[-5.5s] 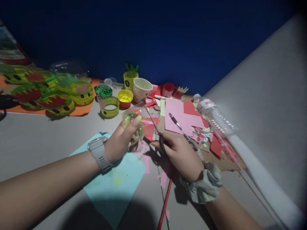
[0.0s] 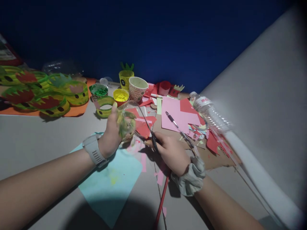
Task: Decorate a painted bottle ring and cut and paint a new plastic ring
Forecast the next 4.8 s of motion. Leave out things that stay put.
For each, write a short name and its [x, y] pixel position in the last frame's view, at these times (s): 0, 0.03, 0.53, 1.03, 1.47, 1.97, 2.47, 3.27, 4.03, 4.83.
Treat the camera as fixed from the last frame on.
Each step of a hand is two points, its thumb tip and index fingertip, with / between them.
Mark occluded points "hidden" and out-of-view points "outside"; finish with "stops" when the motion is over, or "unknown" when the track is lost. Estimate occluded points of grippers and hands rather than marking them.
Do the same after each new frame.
clear plastic bottle section with yellow-green paint: [127, 121] [127, 121] [125, 119] [128, 125] [129, 125] [130, 125] [129, 126] [132, 125] [134, 129] [131, 129]
black-handled scissors: [152, 133] [152, 133] [152, 132] [153, 134] [153, 133] [154, 134] [152, 133] [171, 122] [154, 137] [153, 134]
left hand: [116, 101]/[132, 122] [115, 101]/[132, 122] [136, 116]/[132, 128] [140, 124]/[135, 131] unknown
right hand: [147, 139]/[156, 147] [147, 139]/[157, 147] [146, 140]/[155, 148] [145, 143]/[152, 149] [150, 140]/[161, 149] [145, 144]/[154, 147] [146, 142]/[156, 149] [188, 114]/[156, 136] [145, 150]/[150, 150] [147, 147]/[153, 149]

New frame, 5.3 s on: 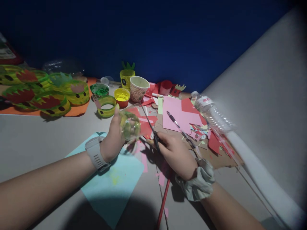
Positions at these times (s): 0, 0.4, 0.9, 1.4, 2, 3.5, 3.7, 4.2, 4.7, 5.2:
clear plastic bottle section with yellow-green paint: [132, 126] [131, 124] [135, 129] [137, 127] [128, 124] [131, 126] [130, 126] [129, 120] [130, 122] [133, 125]
right hand: [153, 140]/[161, 148] [149, 138]/[154, 149] [148, 143]/[155, 148] [150, 140]/[164, 147] [149, 139]/[161, 149] [147, 143]/[155, 149] [148, 140]/[160, 148] [149, 140]/[158, 149] [149, 140]/[161, 148] [148, 141]/[154, 148]

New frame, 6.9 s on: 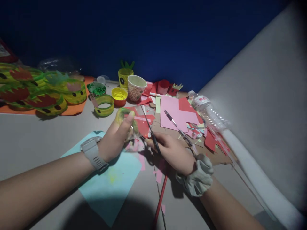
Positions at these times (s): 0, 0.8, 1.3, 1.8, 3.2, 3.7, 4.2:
clear plastic bottle section with yellow-green paint: [128, 123] [127, 122] [130, 130] [129, 125] [130, 125] [128, 122] hidden
left hand: [134, 110]/[135, 127] [134, 112]/[134, 129] [127, 114]/[136, 127] [135, 121]/[138, 123] [136, 129]/[141, 119] [119, 112]/[134, 122] unknown
right hand: [145, 140]/[154, 148] [147, 137]/[160, 148] [149, 139]/[160, 148] [149, 138]/[156, 146] [149, 143]/[149, 148] [147, 139]/[156, 149] [150, 137]/[154, 146]

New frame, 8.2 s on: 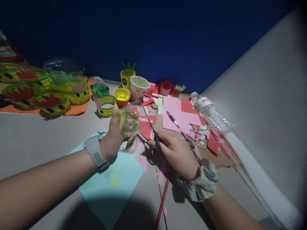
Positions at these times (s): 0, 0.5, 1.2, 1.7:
clear plastic bottle section with yellow-green paint: [129, 122] [134, 126] [132, 124] [134, 128]
left hand: [120, 105]/[135, 118] [145, 120]/[144, 133] [128, 102]/[136, 119] [132, 117]/[140, 131]
right hand: [150, 141]/[162, 149] [149, 142]/[157, 148] [150, 137]/[157, 147] [148, 143]/[153, 148]

